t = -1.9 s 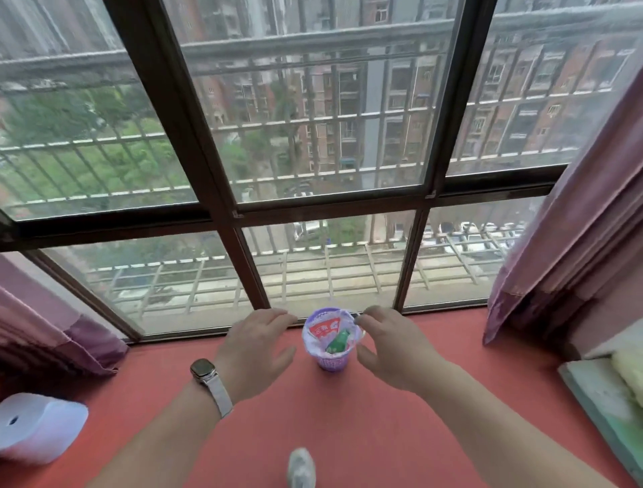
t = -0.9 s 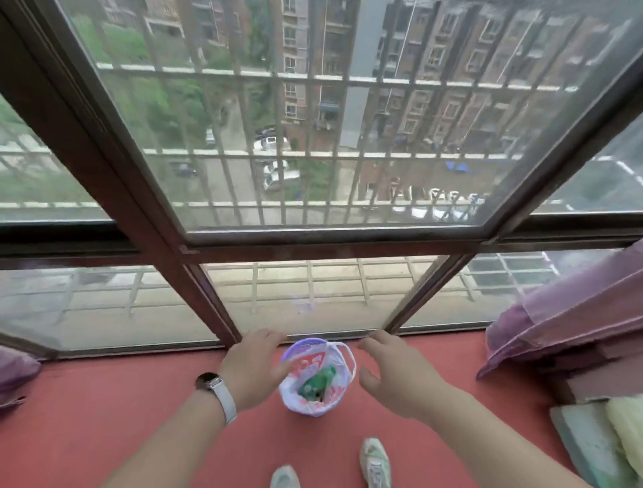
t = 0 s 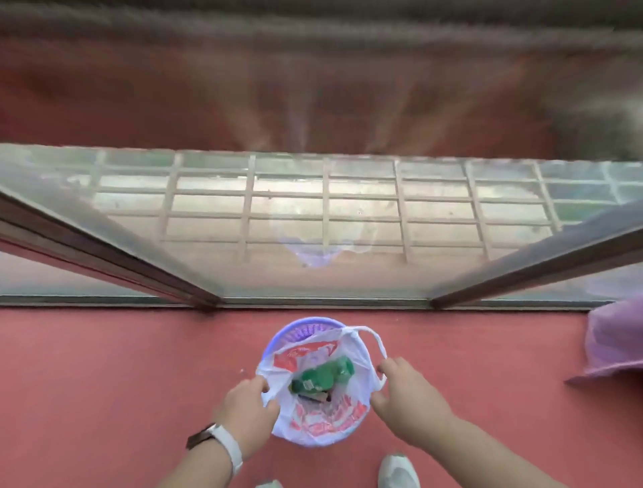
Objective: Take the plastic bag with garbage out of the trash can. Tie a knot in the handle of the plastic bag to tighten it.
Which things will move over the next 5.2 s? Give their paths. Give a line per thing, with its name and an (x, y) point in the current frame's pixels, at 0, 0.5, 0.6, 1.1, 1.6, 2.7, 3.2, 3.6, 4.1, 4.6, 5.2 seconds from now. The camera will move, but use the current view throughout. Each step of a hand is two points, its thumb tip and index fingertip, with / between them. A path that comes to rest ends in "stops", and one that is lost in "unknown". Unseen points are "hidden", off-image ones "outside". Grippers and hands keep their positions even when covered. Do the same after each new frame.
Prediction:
white plastic garbage bag with red print: (320, 385) (320, 385) (317, 386) (317, 385) (315, 393) (323, 396) (307, 424) hidden hidden hidden hidden
left hand: (270, 401)/(270, 392) (262, 376)/(256, 369) (263, 375)/(258, 366) (262, 364)/(256, 375) (265, 387)/(258, 385) (260, 384)/(254, 397) (196, 359)/(190, 392) outside unknown
right hand: (374, 390)/(374, 374) (364, 368)/(368, 362) (363, 363)/(366, 360) (369, 356)/(368, 358) (355, 365)/(360, 369) (390, 354)/(389, 362) (384, 350)/(398, 368) unknown

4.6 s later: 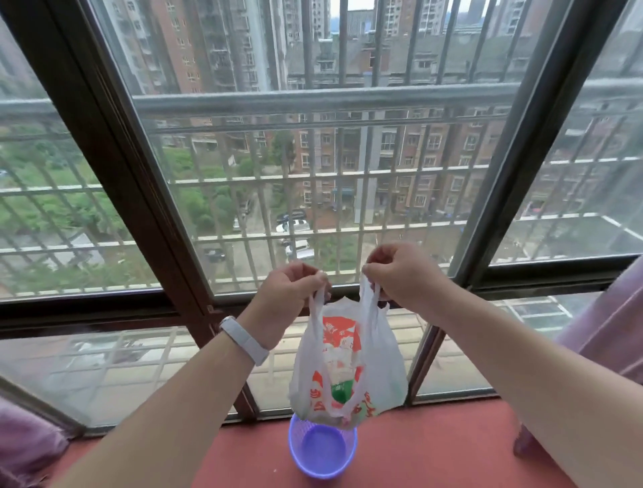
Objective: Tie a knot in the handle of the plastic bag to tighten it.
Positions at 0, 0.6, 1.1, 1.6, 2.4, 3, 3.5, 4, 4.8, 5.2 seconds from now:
white plastic garbage bag with red print: (346, 367) (372, 374) (364, 370) (368, 376) (355, 374) (369, 347) (351, 347) (354, 341) (338, 325) (333, 325)
left hand: (326, 278)/(327, 283) (360, 269)/(381, 314) (364, 265)/(389, 308) (363, 285)/(374, 291) (361, 279)/(366, 287) (378, 263)/(378, 274) (354, 245)/(351, 246) (344, 246)/(348, 258) (329, 229)/(338, 235) (323, 224)/(336, 230)
right hand: (368, 268)/(365, 274) (376, 252)/(376, 257) (360, 264)/(359, 267) (365, 272)/(366, 271) (368, 277)/(357, 276) (373, 219)/(361, 215) (353, 267)/(338, 266) (357, 262)/(336, 255) (341, 250)/(332, 225) (340, 235)/(344, 230)

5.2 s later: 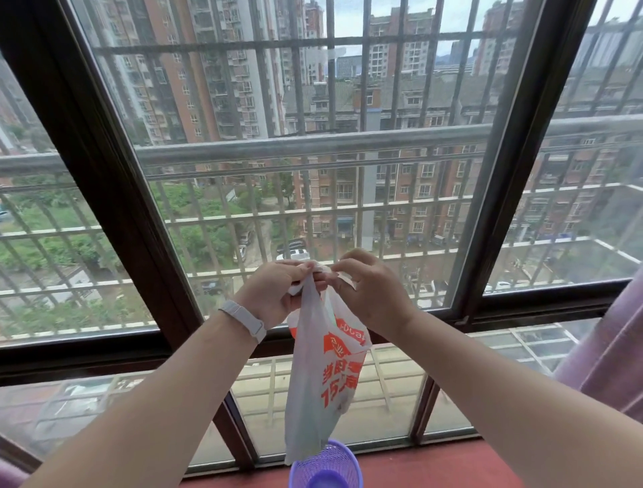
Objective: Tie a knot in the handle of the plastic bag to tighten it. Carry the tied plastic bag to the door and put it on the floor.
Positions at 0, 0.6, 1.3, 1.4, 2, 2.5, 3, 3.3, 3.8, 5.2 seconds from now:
white plastic garbage bag with red print: (325, 367) (330, 360) (343, 355) (342, 353) (359, 345) (373, 353) (437, 388) (458, 405) (409, 437) hidden
left hand: (313, 266)/(325, 272) (317, 279)/(324, 278) (283, 299)/(279, 308) (280, 306)/(276, 313) (271, 311)/(273, 321) (366, 248)/(378, 249) (396, 276)/(394, 276) (396, 287)/(402, 288) (370, 300)/(373, 313) unknown
right hand: (328, 276)/(332, 271) (343, 259)/(336, 268) (379, 262)/(378, 258) (388, 264)/(386, 258) (431, 261)/(430, 257) (375, 247)/(383, 259) (376, 257)/(389, 269) (400, 274)/(416, 284) (352, 303)/(360, 307) outside

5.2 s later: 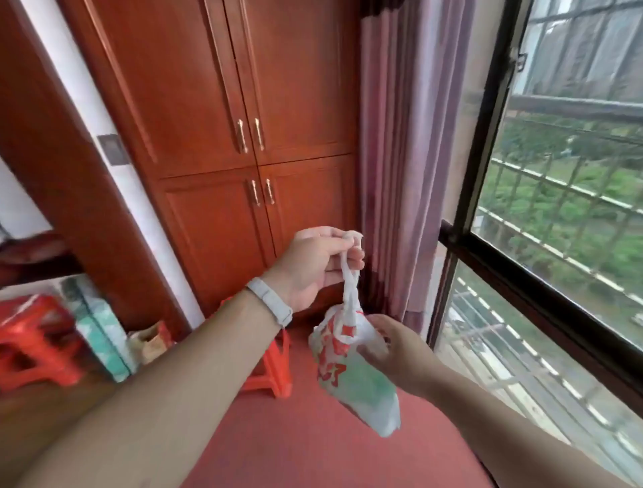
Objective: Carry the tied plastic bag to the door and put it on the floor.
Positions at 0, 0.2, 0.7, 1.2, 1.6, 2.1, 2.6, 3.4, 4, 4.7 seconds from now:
white plastic garbage bag with red print: (352, 368) (314, 321) (237, 264) (109, 286) outside outside outside outside outside outside
left hand: (352, 242)/(360, 245) (295, 222)/(303, 222) (199, 187)/(201, 187) (65, 206)/(72, 206) outside outside outside outside outside outside
right hand: (358, 346)/(359, 323) (322, 306)/(319, 281) (246, 262)/(234, 240) (125, 280)/(105, 263) (13, 289)/outside outside outside outside outside outside

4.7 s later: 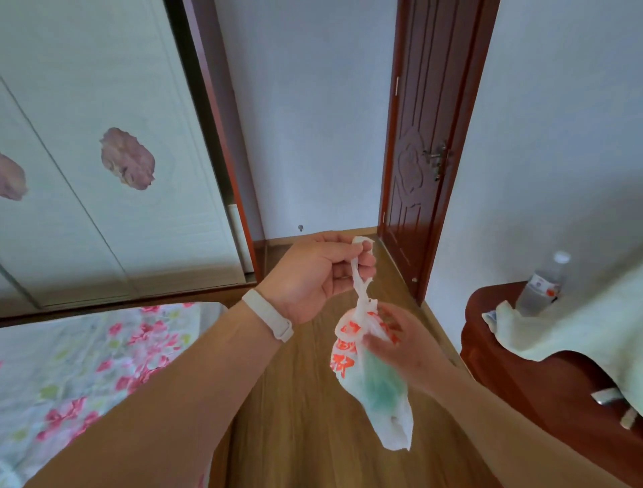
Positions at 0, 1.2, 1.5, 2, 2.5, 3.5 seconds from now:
white plastic garbage bag with red print: (372, 372) (372, 197) (393, 187) (404, 211) (416, 250) (425, 289)
left hand: (359, 250)/(373, 250) (382, 164)/(387, 163) (401, 157)/(405, 157) (415, 190)/(419, 190) (427, 231)/(430, 231) (431, 277)/(433, 280)
right hand: (359, 333)/(366, 310) (375, 208)/(372, 205) (397, 195)/(395, 189) (413, 222)/(415, 224) (421, 262)/(427, 269) (424, 296)/(431, 302)

